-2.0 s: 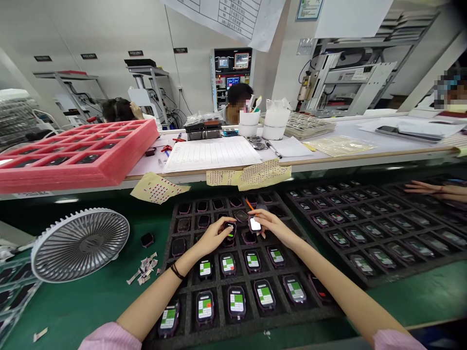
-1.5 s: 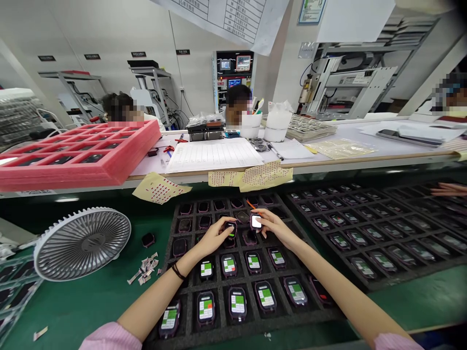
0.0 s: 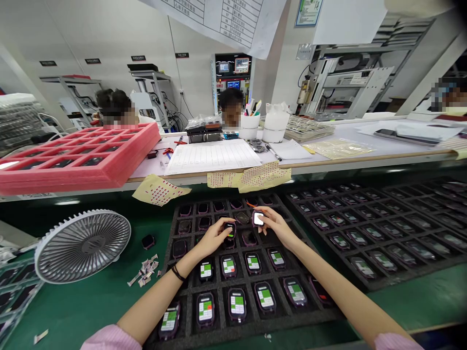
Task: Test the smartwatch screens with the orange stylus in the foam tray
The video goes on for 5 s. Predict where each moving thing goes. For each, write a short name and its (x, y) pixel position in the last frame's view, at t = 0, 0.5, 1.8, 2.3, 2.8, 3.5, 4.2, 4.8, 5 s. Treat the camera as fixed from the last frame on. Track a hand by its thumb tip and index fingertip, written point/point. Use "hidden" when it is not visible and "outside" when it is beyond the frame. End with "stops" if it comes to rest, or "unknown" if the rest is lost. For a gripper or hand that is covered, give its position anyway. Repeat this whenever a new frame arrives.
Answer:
purple-cased smartwatch: (258, 219) (260, 218) (261, 221) (261, 219) (260, 219) (259, 220) (253, 229) (254, 221) (254, 221)
right hand: (258, 216)/(254, 210) (259, 214)/(256, 209) (260, 214)/(255, 211) (261, 213)/(256, 210) (260, 214)/(256, 209) (259, 215)/(254, 211) (252, 223)/(248, 222) (251, 231)/(250, 212) (251, 227)/(249, 212)

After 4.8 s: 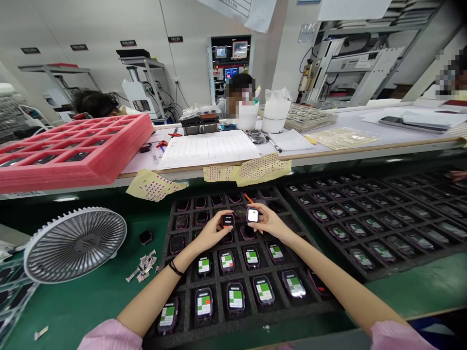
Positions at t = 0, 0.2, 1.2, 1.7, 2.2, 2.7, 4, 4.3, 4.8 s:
left hand: (233, 227)/(234, 214) (233, 227)/(234, 214) (231, 221)/(234, 214) (231, 221)/(234, 214) (233, 227)/(233, 214) (232, 224)/(233, 214) (228, 218)/(234, 218) stops
right hand: (249, 226)/(248, 206) (250, 222)/(248, 206) (251, 220)/(247, 206) (255, 210)/(248, 209) (250, 222)/(245, 206) (253, 214)/(246, 207) (252, 215)/(249, 212) (250, 224)/(247, 209) (252, 219)/(248, 208)

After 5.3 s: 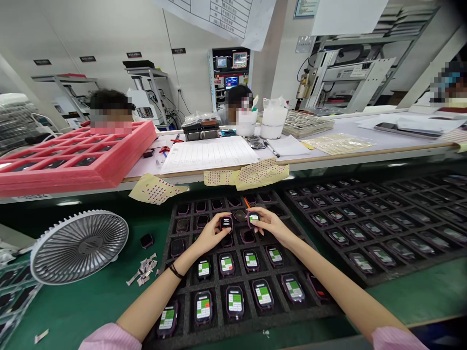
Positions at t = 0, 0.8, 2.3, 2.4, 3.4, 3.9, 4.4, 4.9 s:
purple-cased smartwatch: (253, 220) (254, 218) (266, 214) stops
right hand: (251, 222)/(247, 211) (255, 215)/(250, 208) (266, 207)/(263, 203) (266, 207)/(263, 202) (263, 209)/(260, 202) stops

